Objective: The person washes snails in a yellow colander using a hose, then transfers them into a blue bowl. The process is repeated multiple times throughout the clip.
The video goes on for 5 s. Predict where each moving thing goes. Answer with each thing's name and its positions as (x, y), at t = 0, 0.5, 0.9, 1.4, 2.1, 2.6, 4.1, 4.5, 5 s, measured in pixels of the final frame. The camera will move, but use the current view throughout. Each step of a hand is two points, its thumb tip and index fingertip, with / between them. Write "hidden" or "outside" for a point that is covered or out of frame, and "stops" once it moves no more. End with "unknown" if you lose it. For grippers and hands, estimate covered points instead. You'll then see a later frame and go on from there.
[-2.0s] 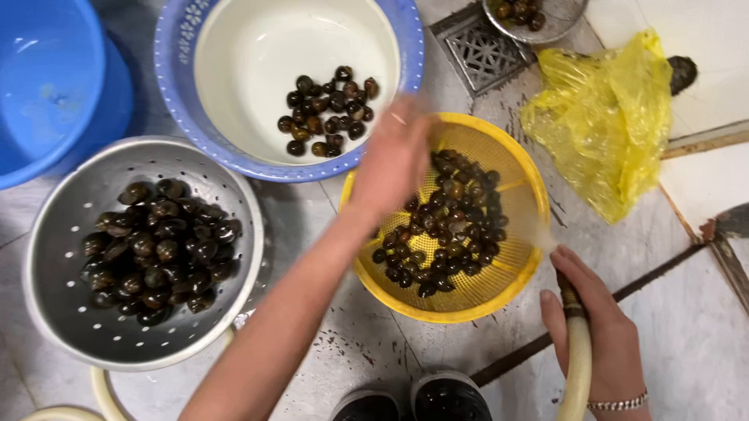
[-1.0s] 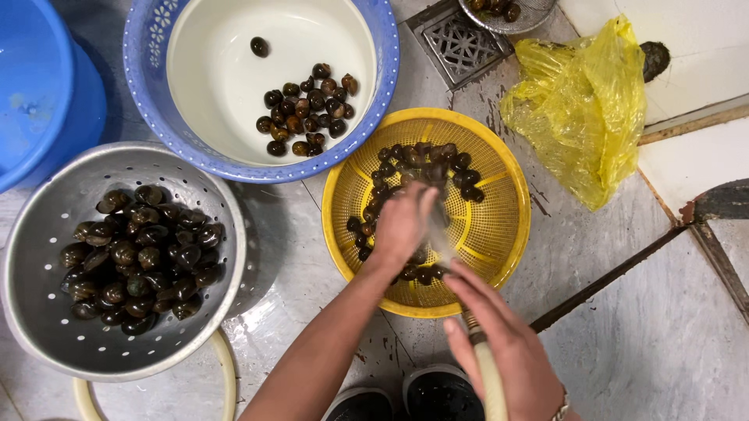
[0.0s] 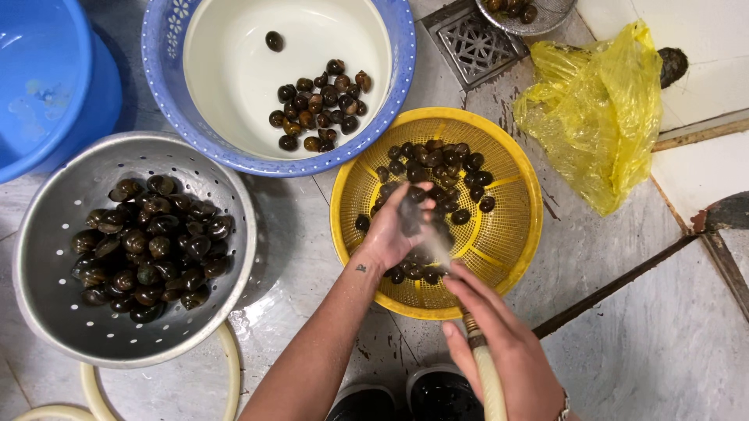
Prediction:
cream hose with metal nozzle: (483, 360) (491, 355) (490, 353) (484, 356) (494, 353) (492, 354) (494, 352) stops
left hand: (406, 182)/(431, 187) (412, 188)/(419, 200) (434, 201)/(434, 206) (432, 209)/(442, 186) (420, 186)/(442, 183) (423, 190)/(437, 184) (434, 198)/(441, 194) (439, 210)/(445, 192) (441, 211)/(451, 194)
right hand: (443, 329)/(445, 277) (453, 321)/(453, 272) (453, 321)/(453, 272) (444, 327)/(447, 274) (453, 321)/(457, 268) (454, 319)/(453, 271) (458, 320)/(459, 272) stops

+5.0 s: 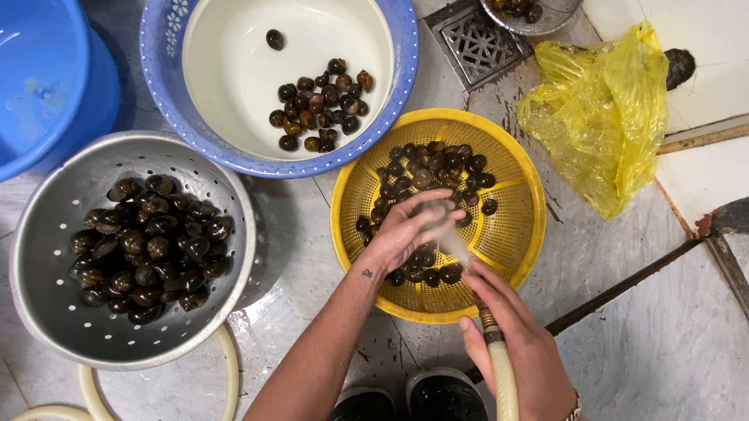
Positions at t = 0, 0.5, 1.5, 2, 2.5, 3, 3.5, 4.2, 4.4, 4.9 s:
cream hose with metal nozzle: (500, 355) (500, 355) (485, 358) (487, 347) (499, 330) (514, 341) (493, 353) (484, 357) (482, 360) (477, 360)
handful of dark snails: (426, 215) (422, 217) (424, 210) (427, 212) (360, 111) hidden hidden hidden hidden hidden
left hand: (443, 212)/(453, 195) (445, 212)/(444, 213) (414, 180)/(443, 184) (426, 191)/(447, 187) (352, 93)/(371, 73) (409, 173)/(418, 165) (418, 260)/(431, 224) (403, 183)/(422, 176) (408, 185)/(420, 187) (415, 185)/(433, 184)
right hand: (462, 322)/(465, 274) (463, 322)/(466, 273) (446, 330)/(448, 280) (448, 322)/(449, 268) (467, 309)/(467, 263) (479, 308)/(483, 265) (457, 323)/(460, 274) (448, 323)/(446, 274) (442, 332)/(446, 278) (442, 331)/(439, 281)

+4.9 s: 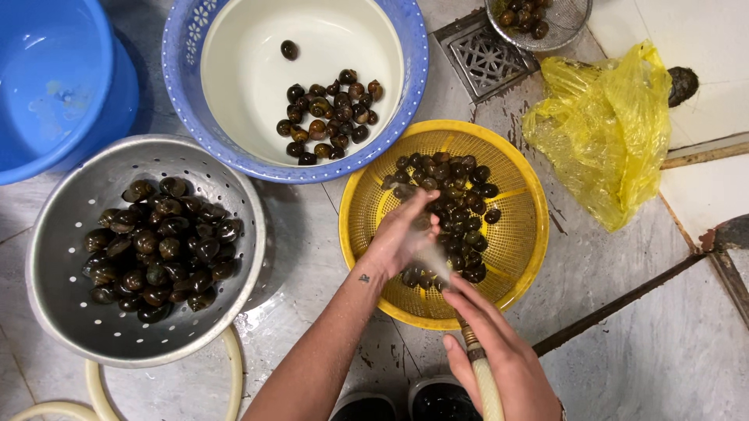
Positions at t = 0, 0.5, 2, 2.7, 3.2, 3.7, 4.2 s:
left hand: (422, 194)/(440, 194) (415, 190)/(439, 192) (417, 196)/(442, 201) (413, 194)/(439, 203) (429, 207)/(445, 196) (430, 206)/(447, 197) (423, 204)/(437, 212)
right hand: (447, 338)/(445, 289) (454, 333)/(453, 287) (458, 328)/(458, 280) (446, 337)/(450, 284) (456, 331)/(455, 283) (449, 336)/(447, 289) (457, 330)/(456, 282)

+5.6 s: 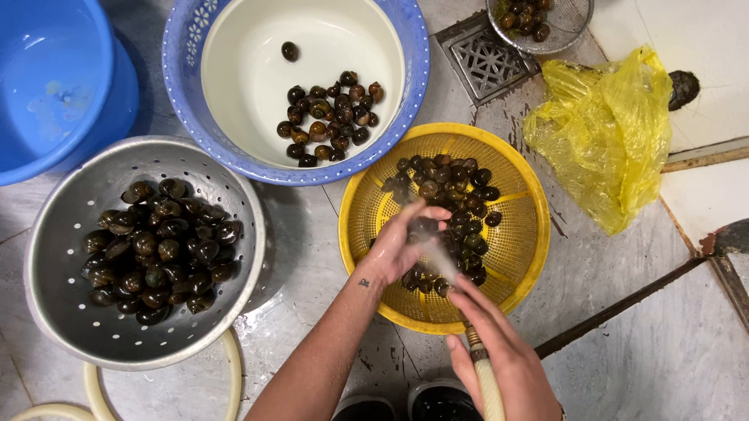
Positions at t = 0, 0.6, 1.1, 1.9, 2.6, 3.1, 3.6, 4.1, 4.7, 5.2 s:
cream hose with metal nozzle: (482, 368) (486, 365) (486, 366) (545, 343) (521, 373) (506, 388) (487, 379) (473, 383) (481, 375) (481, 376)
handful of dark snails: (421, 229) (424, 225) (423, 234) (327, 100) hidden hidden hidden hidden hidden hidden
handful of dark snails: hidden hidden hidden hidden hidden (430, 234) (414, 234) (421, 233) (413, 232) (418, 239)
left hand: (425, 200)/(441, 211) (425, 203)/(445, 197) (424, 199)/(440, 207) (338, 87)/(334, 73) (432, 247)/(479, 236) (422, 210)/(438, 209) (413, 214)/(432, 199) (423, 211)/(433, 200) (410, 203)/(422, 203) (421, 214)/(430, 213)
right hand: (448, 340)/(450, 290) (452, 335)/(455, 285) (447, 339)/(453, 286) (513, 309)/(519, 268) (485, 334)/(492, 291) (472, 346)/(477, 299) (450, 340)/(456, 291) (434, 346)/(438, 297) (443, 339)/(450, 290) (443, 340)/(447, 291)

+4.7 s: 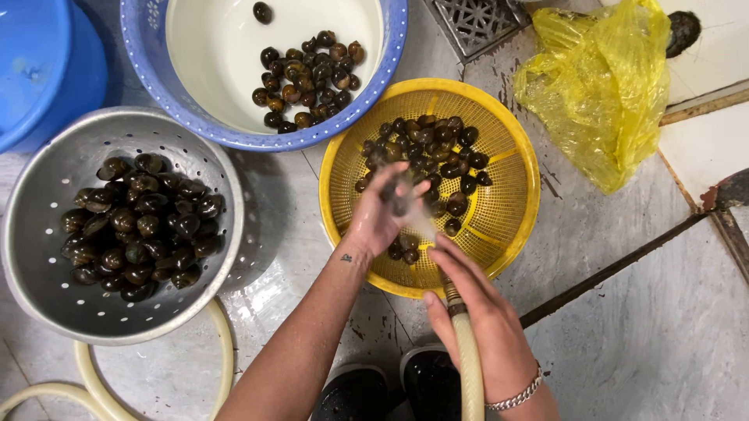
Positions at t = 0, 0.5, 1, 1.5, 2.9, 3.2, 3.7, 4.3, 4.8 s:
handful of dark snails: (399, 196) (405, 204) (412, 206) (408, 202) stops
left hand: (394, 166)/(407, 165) (407, 177)/(416, 176) (414, 177)/(427, 199) (407, 172)/(423, 169) (408, 177)/(418, 171) (418, 183)/(421, 172) (397, 167)/(413, 196) (396, 170)/(416, 196) (394, 170)/(422, 181)

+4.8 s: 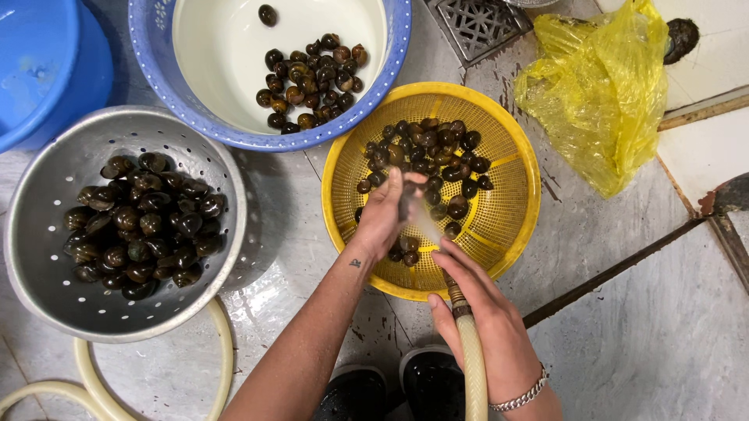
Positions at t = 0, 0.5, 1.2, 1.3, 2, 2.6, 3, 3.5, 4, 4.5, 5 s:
cream hose with metal nozzle: (469, 333) (470, 333) (468, 333) (468, 333) (467, 333) (461, 336) (453, 328) (452, 284) (544, 279) (516, 298) (491, 309)
handful of dark snails: (408, 201) (413, 205) (412, 203) (412, 203) (407, 201) (402, 201) (407, 205) (355, 114) hidden hidden hidden
left hand: (396, 171)/(423, 183) (407, 179)/(424, 181) (420, 194)/(427, 192) (419, 204)/(426, 191) (418, 188)/(429, 169) (405, 172)/(407, 193) (404, 168)/(423, 173) (349, 75)/(369, 101) (370, 75)/(374, 62) (444, 208)/(465, 179) (429, 164)/(436, 146)
right hand: (431, 301)/(433, 251) (433, 299)/(434, 251) (432, 301)/(433, 252) (431, 301)/(433, 253) (429, 301)/(432, 251) (420, 304)/(423, 252) (415, 297)/(417, 246) (409, 262)/(413, 203) (508, 235)/(519, 195) (480, 262)/(484, 218) (452, 276)/(460, 227)

